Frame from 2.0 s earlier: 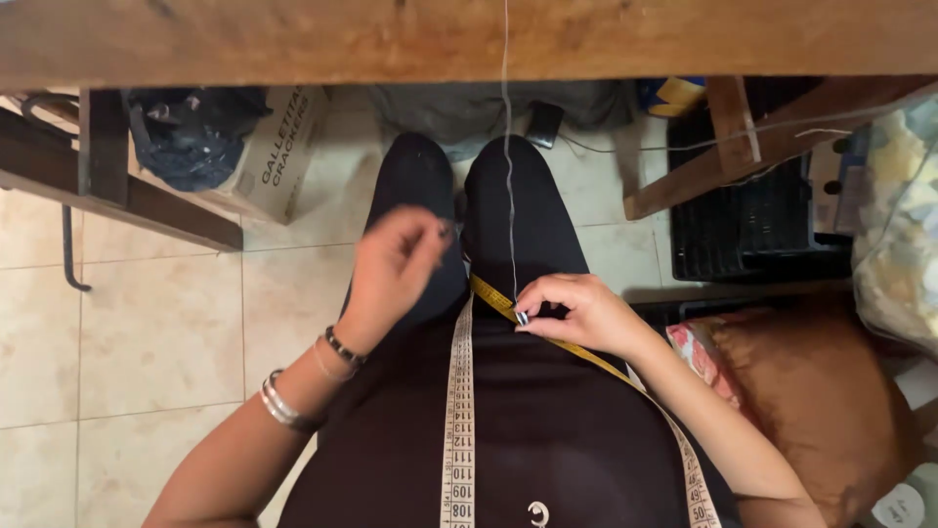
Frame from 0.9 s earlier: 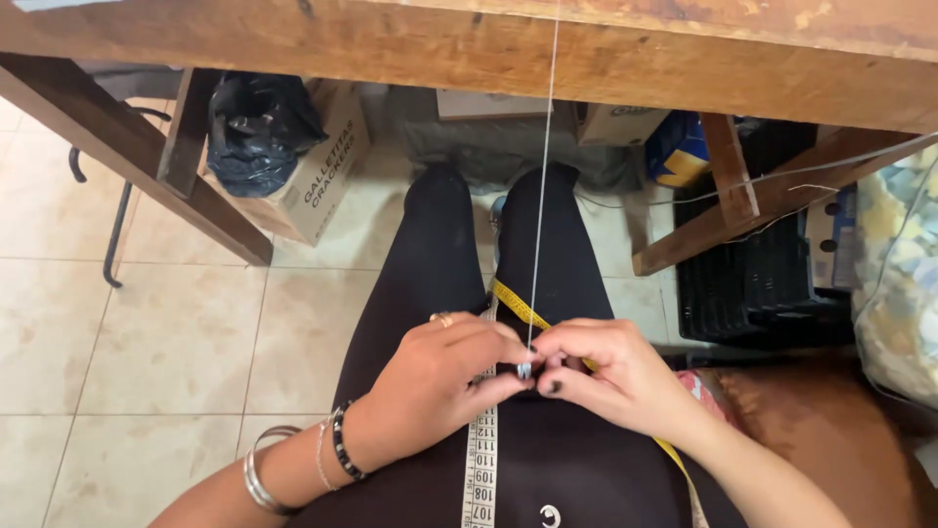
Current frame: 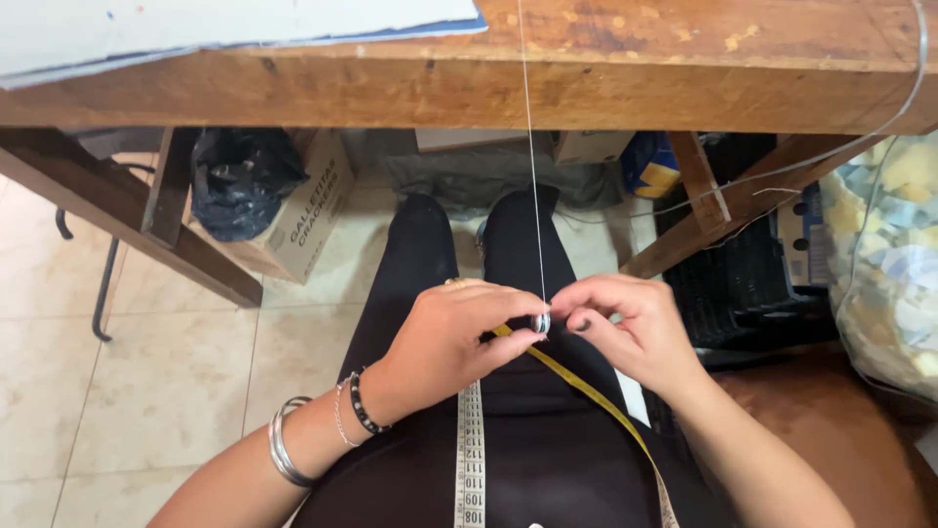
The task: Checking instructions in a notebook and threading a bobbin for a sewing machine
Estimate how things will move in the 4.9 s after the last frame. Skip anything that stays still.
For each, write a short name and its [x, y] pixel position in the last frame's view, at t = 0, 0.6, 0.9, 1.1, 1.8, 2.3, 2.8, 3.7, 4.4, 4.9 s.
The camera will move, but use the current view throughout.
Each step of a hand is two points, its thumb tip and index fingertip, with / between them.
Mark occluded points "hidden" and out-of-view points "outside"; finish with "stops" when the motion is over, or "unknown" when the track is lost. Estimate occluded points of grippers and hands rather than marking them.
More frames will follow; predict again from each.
small metal bobbin with white thread: [542, 323] [530, 280] [527, 260] [527, 241] [519, 202] [525, 182] [518, 199] [519, 180] [524, 180] [497, 229]
left hand: [536, 338]/[547, 313] [530, 295]/[527, 277] [527, 271]/[530, 242] [521, 270]/[514, 222] [522, 216]/[519, 176] [523, 188]/[522, 188] [514, 191]/[522, 200] [520, 188]/[521, 171] [512, 187]/[496, 130] [498, 240]/[497, 232]
right hand: [556, 317]/[551, 308] [530, 294]/[530, 264] [534, 255]/[523, 267] [523, 256]/[524, 236] [515, 208]/[516, 197] [518, 193]/[525, 171] [524, 194]/[523, 194] [534, 169]/[528, 183] [516, 198]/[522, 168] [498, 233]/[495, 216]

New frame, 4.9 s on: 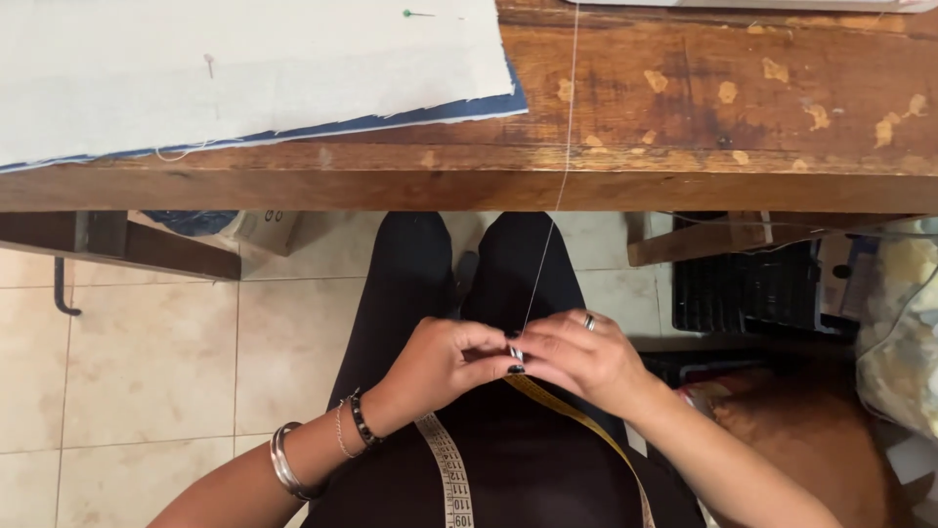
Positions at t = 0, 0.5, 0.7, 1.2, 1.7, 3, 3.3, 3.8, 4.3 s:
small metal bobbin with white thread: [516, 353] [519, 331] [516, 322] [529, 298] [547, 268] [509, 360] [508, 347] [521, 343] [523, 329]
left hand: [517, 367]/[514, 345] [520, 339]/[525, 318] [524, 349]/[518, 296] [526, 312]/[533, 278] [547, 296]/[539, 255] [504, 375]/[510, 348] [504, 357]/[497, 357] [515, 350]/[525, 331] [522, 346]/[518, 322]
right hand: [518, 367]/[516, 340] [515, 337]/[518, 330] [514, 336]/[518, 309] [534, 317]/[537, 279] [538, 286]/[548, 252] [511, 368]/[508, 353] [513, 357]/[511, 338] [518, 352]/[526, 348] [517, 336]/[521, 316]

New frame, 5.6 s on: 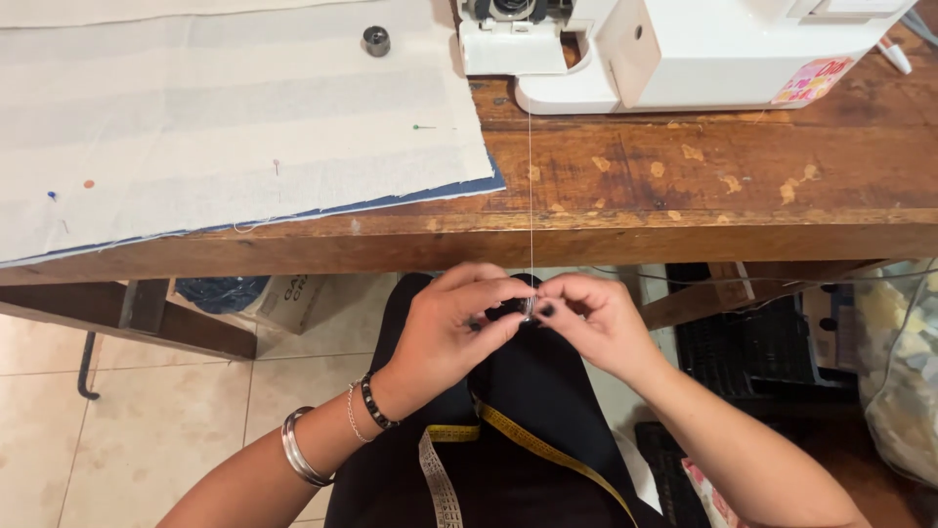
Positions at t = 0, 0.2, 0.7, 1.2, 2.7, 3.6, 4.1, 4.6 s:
small metal bobbin with white thread: [529, 307] [531, 292] [512, 344] [509, 391] [523, 330] [528, 291] [511, 338] [503, 365]
left hand: [524, 318]/[531, 285] [525, 318]/[525, 267] [512, 355]/[511, 339] [507, 404]/[510, 378] [518, 361]/[499, 287] [524, 320]/[496, 264] [509, 343]/[491, 308] [503, 377]/[487, 350]
right hand: [537, 304]/[534, 313] [531, 304]/[535, 289] [512, 352]/[509, 334] [517, 410]/[516, 373] [522, 342]/[526, 317] [528, 301]/[531, 283] [513, 341]/[511, 325] [519, 384]/[517, 347]

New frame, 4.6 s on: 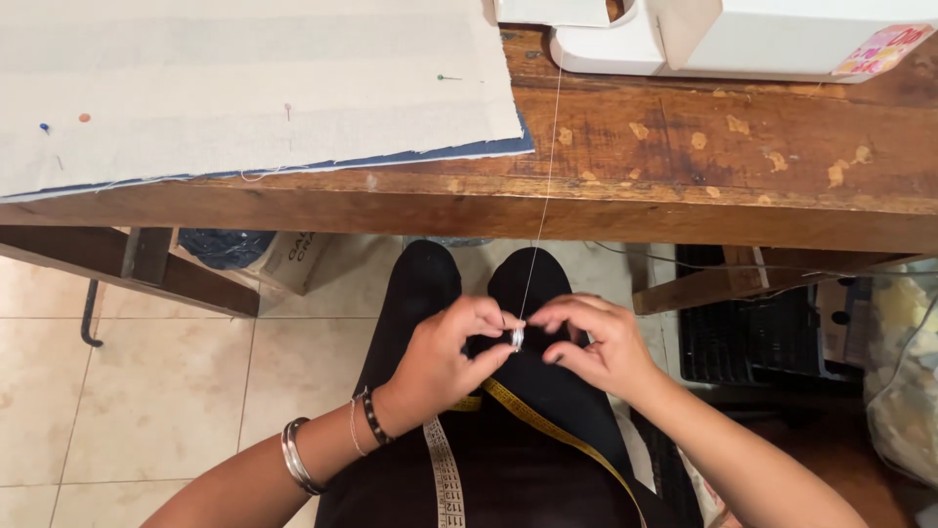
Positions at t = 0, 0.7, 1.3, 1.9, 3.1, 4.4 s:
small metal bobbin with white thread: [517, 337] [517, 313] [538, 282] [543, 258] [553, 316] [554, 243]
left hand: [516, 349]/[501, 321] [515, 326]/[490, 271] [538, 324]/[504, 242] [543, 276]/[512, 241] [551, 334]/[528, 305] [556, 282]/[503, 236]
right hand: [533, 358]/[532, 320] [517, 325]/[518, 302] [534, 296]/[539, 274] [560, 264]/[551, 256] [557, 338]/[561, 299] [556, 258]/[558, 239]

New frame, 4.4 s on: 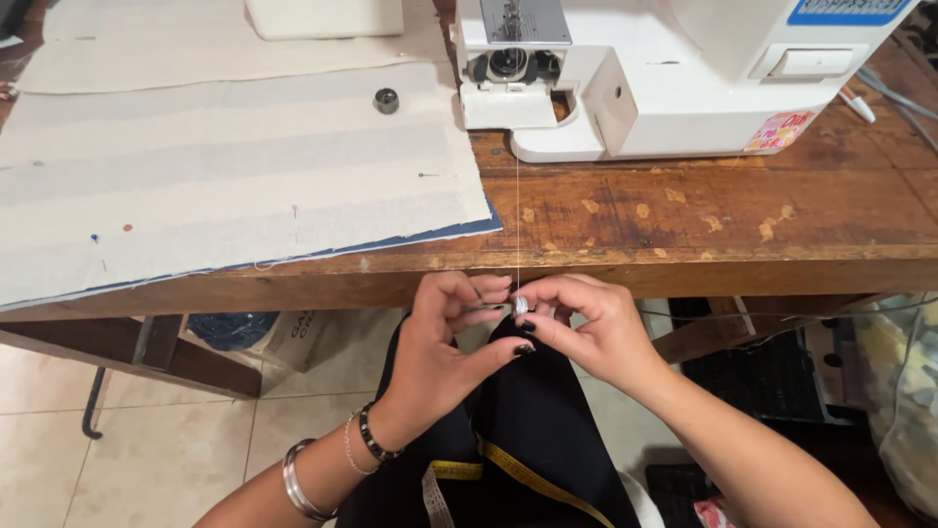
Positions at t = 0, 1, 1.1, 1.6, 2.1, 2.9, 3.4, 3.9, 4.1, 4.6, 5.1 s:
small metal bobbin with white thread: [520, 305] [503, 386] [507, 385] [509, 335] [519, 329] [515, 315] [525, 379] [516, 346] [506, 340] [499, 318] [515, 298]
left hand: [521, 339]/[473, 302] [503, 401]/[464, 384] [505, 396]/[471, 388] [512, 350]/[478, 314] [518, 343]/[491, 314] [513, 325]/[476, 299] [522, 390]/[479, 383] [502, 357]/[457, 336] [499, 346]/[455, 328] [496, 334]/[453, 325] [497, 317]/[458, 292]
right hand: [523, 318]/[524, 301] [522, 413]/[517, 374] [521, 392]/[511, 383] [510, 352]/[509, 331] [534, 348]/[525, 334] [517, 325]/[515, 307] [548, 382]/[526, 367] [517, 364]/[510, 331] [513, 360]/[505, 324] [510, 320]/[504, 319] [518, 313]/[518, 284]

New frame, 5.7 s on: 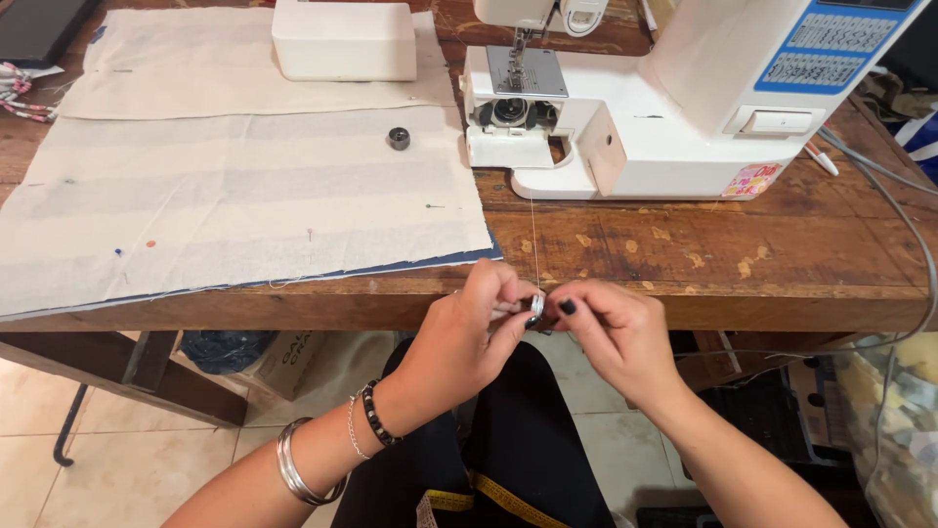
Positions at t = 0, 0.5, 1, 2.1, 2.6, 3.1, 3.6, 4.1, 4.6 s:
small metal bobbin with white thread: [536, 305] [524, 457] [521, 436] [511, 375] [507, 348] [517, 345] [522, 454] [525, 443] [511, 380]
left hand: [533, 320]/[513, 302] [513, 473]/[510, 453] [507, 465]/[503, 436] [504, 400]/[467, 365] [502, 364]/[472, 347] [500, 374]/[470, 340] [517, 461]/[484, 435] [520, 458]/[488, 437] [510, 399]/[450, 396]
right hand: [563, 301]/[546, 301] [533, 456]/[531, 463] [524, 452]/[523, 435] [512, 392]/[510, 365] [518, 356]/[513, 340] [513, 361]/[512, 336] [513, 474]/[523, 441] [546, 434]/[549, 417] [519, 375]/[515, 366]

